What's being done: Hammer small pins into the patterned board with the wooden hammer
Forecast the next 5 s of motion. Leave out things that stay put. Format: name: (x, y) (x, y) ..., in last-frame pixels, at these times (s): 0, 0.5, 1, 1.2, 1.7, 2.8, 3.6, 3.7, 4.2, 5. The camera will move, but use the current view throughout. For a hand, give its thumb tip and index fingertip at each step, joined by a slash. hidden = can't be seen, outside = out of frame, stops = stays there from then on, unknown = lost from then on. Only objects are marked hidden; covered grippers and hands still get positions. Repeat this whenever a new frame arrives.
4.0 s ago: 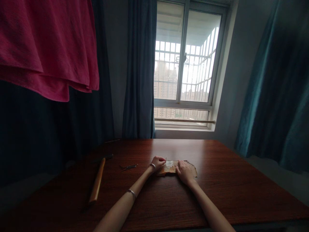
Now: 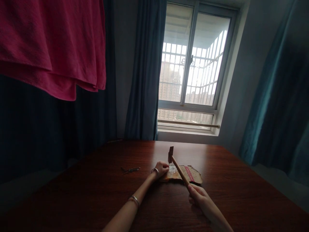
right hand: (187, 184)/(189, 192) (187, 184)/(188, 192) (189, 181)/(185, 180) (189, 183)/(186, 175) (189, 182)/(187, 175) (189, 184)/(186, 177) stops

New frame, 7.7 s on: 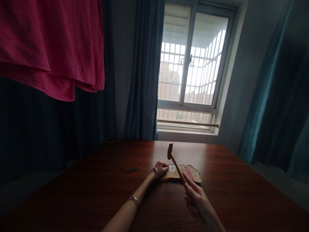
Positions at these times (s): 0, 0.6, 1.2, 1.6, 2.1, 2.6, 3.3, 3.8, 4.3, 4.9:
hammer with wooden handle: (179, 171) (179, 173) (179, 176) (179, 171) (179, 177) (180, 174) (178, 175) (179, 170) (179, 170) (178, 174)
right hand: (186, 183)/(185, 175) (186, 184)/(185, 176) (186, 188)/(184, 179) (186, 185)/(185, 176) (185, 189)/(184, 180) (186, 186)/(186, 178) (184, 184)/(183, 177) (184, 182)/(184, 174) (185, 180)/(185, 173) (183, 182)/(182, 175)

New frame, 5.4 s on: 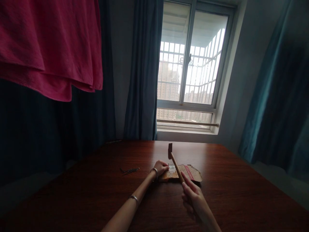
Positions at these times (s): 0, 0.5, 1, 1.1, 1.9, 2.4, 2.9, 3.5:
hammer with wooden handle: (179, 172) (177, 175) (200, 172) (206, 174) (211, 179) (210, 179) (210, 179) (211, 182)
left hand: (169, 168)/(169, 168) (169, 168)/(169, 169) (169, 173)/(168, 163) (169, 173)/(168, 163) (169, 178)/(166, 158) (168, 181)/(165, 160) stops
right hand: (183, 182)/(183, 174) (182, 183)/(182, 176) (200, 183)/(200, 172) (206, 185)/(207, 174) (218, 191)/(217, 184) (215, 192)/(215, 186) (208, 183)/(208, 176) (178, 168)/(176, 169)

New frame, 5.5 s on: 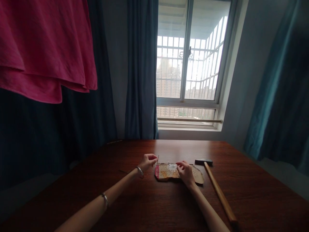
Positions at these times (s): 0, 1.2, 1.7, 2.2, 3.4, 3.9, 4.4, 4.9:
hammer with wooden handle: (215, 184) (215, 184) (215, 184) (215, 184) (215, 184) (215, 184) (213, 183) (214, 178)
small metal pin: (158, 159) (168, 162) (169, 163) stops
left hand: (159, 160)/(157, 160) (164, 163)/(169, 158) (165, 164)/(170, 159) (167, 164)/(171, 160) (172, 165)/(171, 164) stops
right hand: (178, 165)/(175, 165) (172, 161)/(170, 161) (172, 162)/(170, 162) (173, 164)/(170, 164) (175, 163)/(172, 163) (209, 175)/(211, 170) (216, 195)/(221, 200) (217, 187)/(216, 190)

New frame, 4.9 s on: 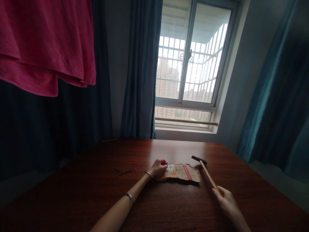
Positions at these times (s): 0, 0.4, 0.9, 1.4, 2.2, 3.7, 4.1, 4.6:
hammer with wooden handle: (210, 179) (193, 172) (181, 171) (179, 174) (179, 174) (179, 178) (194, 175) (216, 182)
left hand: (167, 166)/(168, 165) (167, 166)/(167, 166) (167, 166)/(167, 167) (167, 166)/(167, 168) (167, 167)/(167, 168) (166, 167)/(167, 168) (163, 164)/(166, 158) (155, 161)/(160, 159)
right hand: (213, 188)/(212, 190) (204, 187)/(202, 191) (191, 185)/(192, 192) (189, 187)/(191, 195) (189, 190)/(187, 196) (186, 193)/(186, 199) (199, 195)/(197, 189) (218, 197)/(221, 191)

